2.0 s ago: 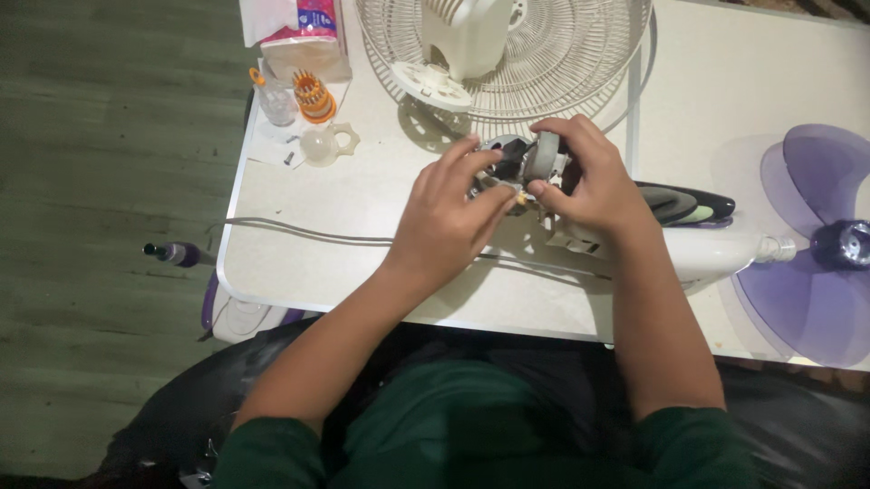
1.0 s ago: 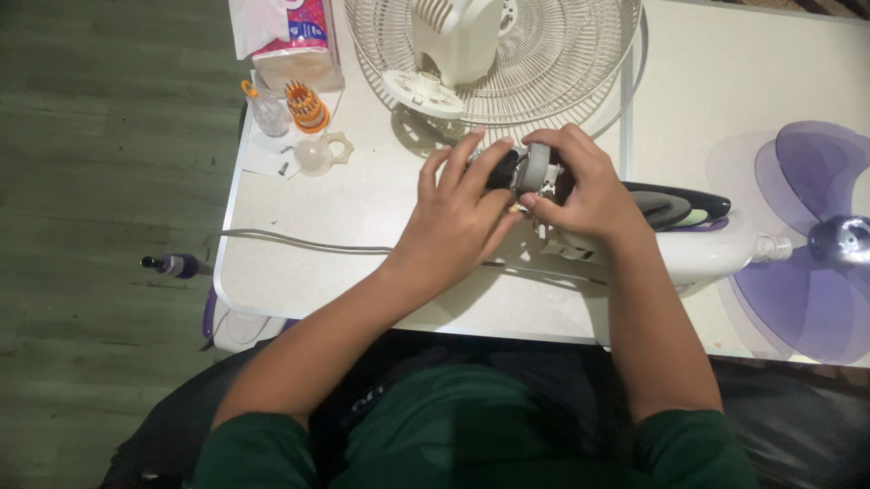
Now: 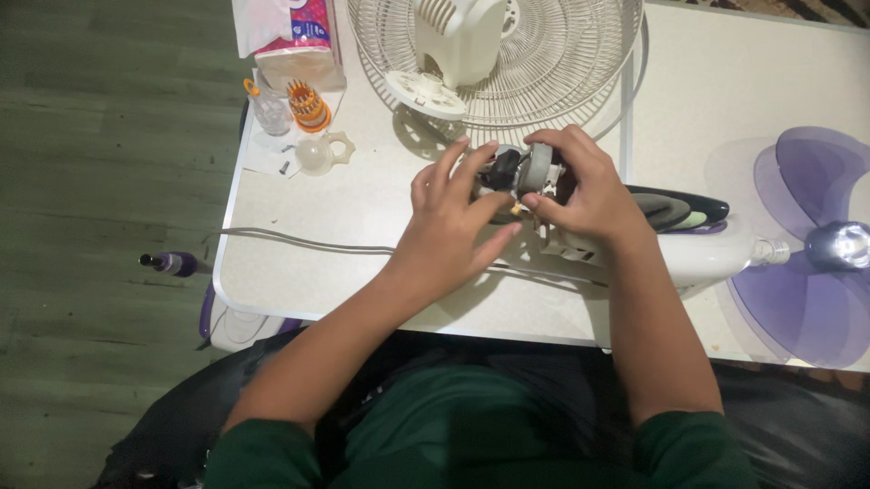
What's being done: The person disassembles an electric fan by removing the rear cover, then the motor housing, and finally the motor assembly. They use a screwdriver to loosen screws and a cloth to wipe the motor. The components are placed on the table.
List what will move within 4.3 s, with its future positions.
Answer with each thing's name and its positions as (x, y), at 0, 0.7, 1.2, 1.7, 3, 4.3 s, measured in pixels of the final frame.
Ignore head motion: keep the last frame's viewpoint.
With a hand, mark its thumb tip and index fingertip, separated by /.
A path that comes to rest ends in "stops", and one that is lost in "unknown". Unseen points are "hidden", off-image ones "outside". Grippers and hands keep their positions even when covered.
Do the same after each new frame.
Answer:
left hand: (513, 233)/(502, 205) (521, 226)/(511, 187) (517, 222)/(509, 203) (513, 207)/(505, 193) (513, 225)/(485, 168) (512, 222)/(488, 172)
right hand: (527, 204)/(533, 139) (524, 206)/(533, 128) (529, 210)/(536, 117) (527, 210)/(534, 117) (608, 170)/(606, 125) (545, 239)/(569, 229)

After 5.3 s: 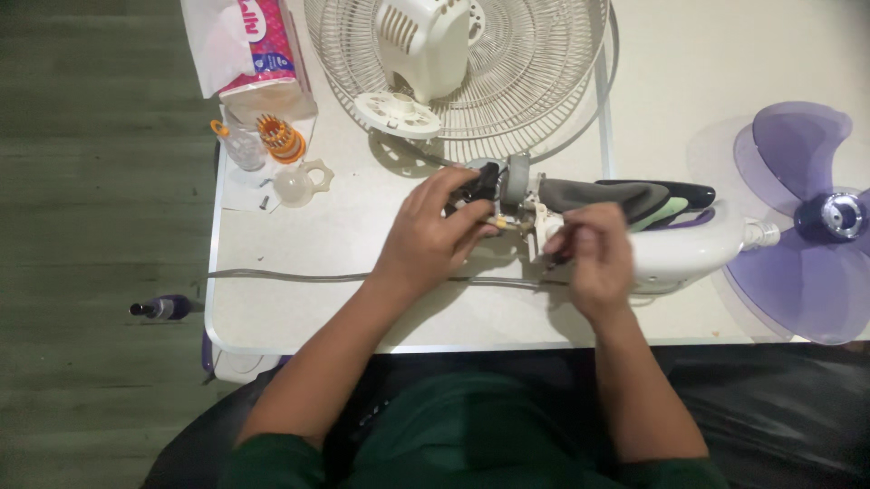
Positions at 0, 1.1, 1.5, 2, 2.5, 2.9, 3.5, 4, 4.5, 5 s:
red-handled screwdriver: (561, 253) (529, 245) (545, 260) hidden hidden hidden hidden hidden hidden (538, 227)
small metal screw: hidden hidden hidden hidden hidden hidden hidden (444, 214) (266, 256) (242, 226)
left hand: (495, 234)/(482, 209) (472, 219)/(462, 211) (469, 221)/(460, 216) (469, 224)/(463, 219) (481, 235)/(465, 220) (464, 232)/(479, 218) (469, 235)/(467, 222) (442, 223)/(439, 216) (279, 250)/(254, 225) (483, 222)/(431, 140)
right hand: (584, 224)/(575, 214) (503, 239)/(516, 223) (546, 259)/(547, 233) (496, 252)/(537, 177) (501, 233)/(516, 165) (501, 230)/(519, 162) (498, 236)/(513, 168) (497, 234)/(513, 167) (500, 234)/(514, 169) (504, 238)/(521, 172)

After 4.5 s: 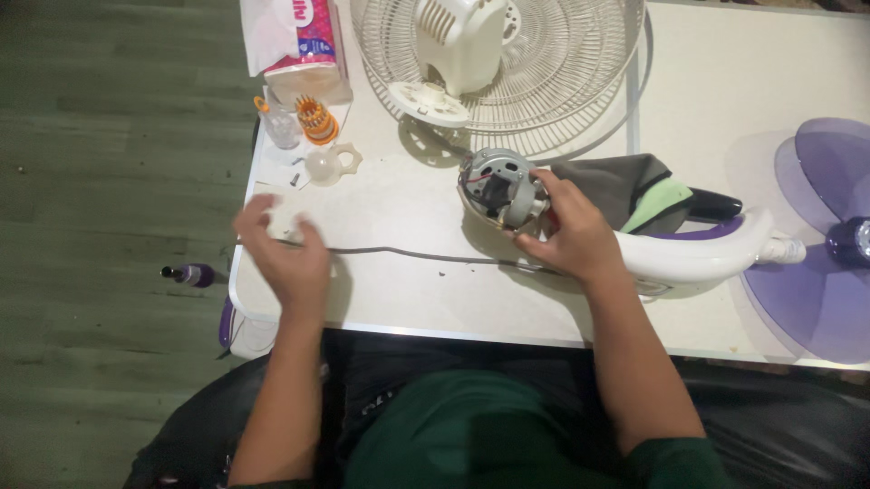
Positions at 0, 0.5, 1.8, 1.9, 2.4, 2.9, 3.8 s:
red-handled screwdriver: hidden (552, 228) (575, 221) (595, 238) (538, 249) (521, 235) (546, 251)
small metal screw: (288, 234) (269, 203) stops
left hand: (301, 227)/(281, 201) (499, 218)/(455, 135) (495, 230)/(466, 172) stops
right hand: (515, 232)/(534, 169) (518, 236)/(540, 173) (547, 238)/(574, 174) (588, 236)/(602, 188) (538, 254)/(558, 249) (526, 249)/(523, 238) (551, 265)/(570, 264)

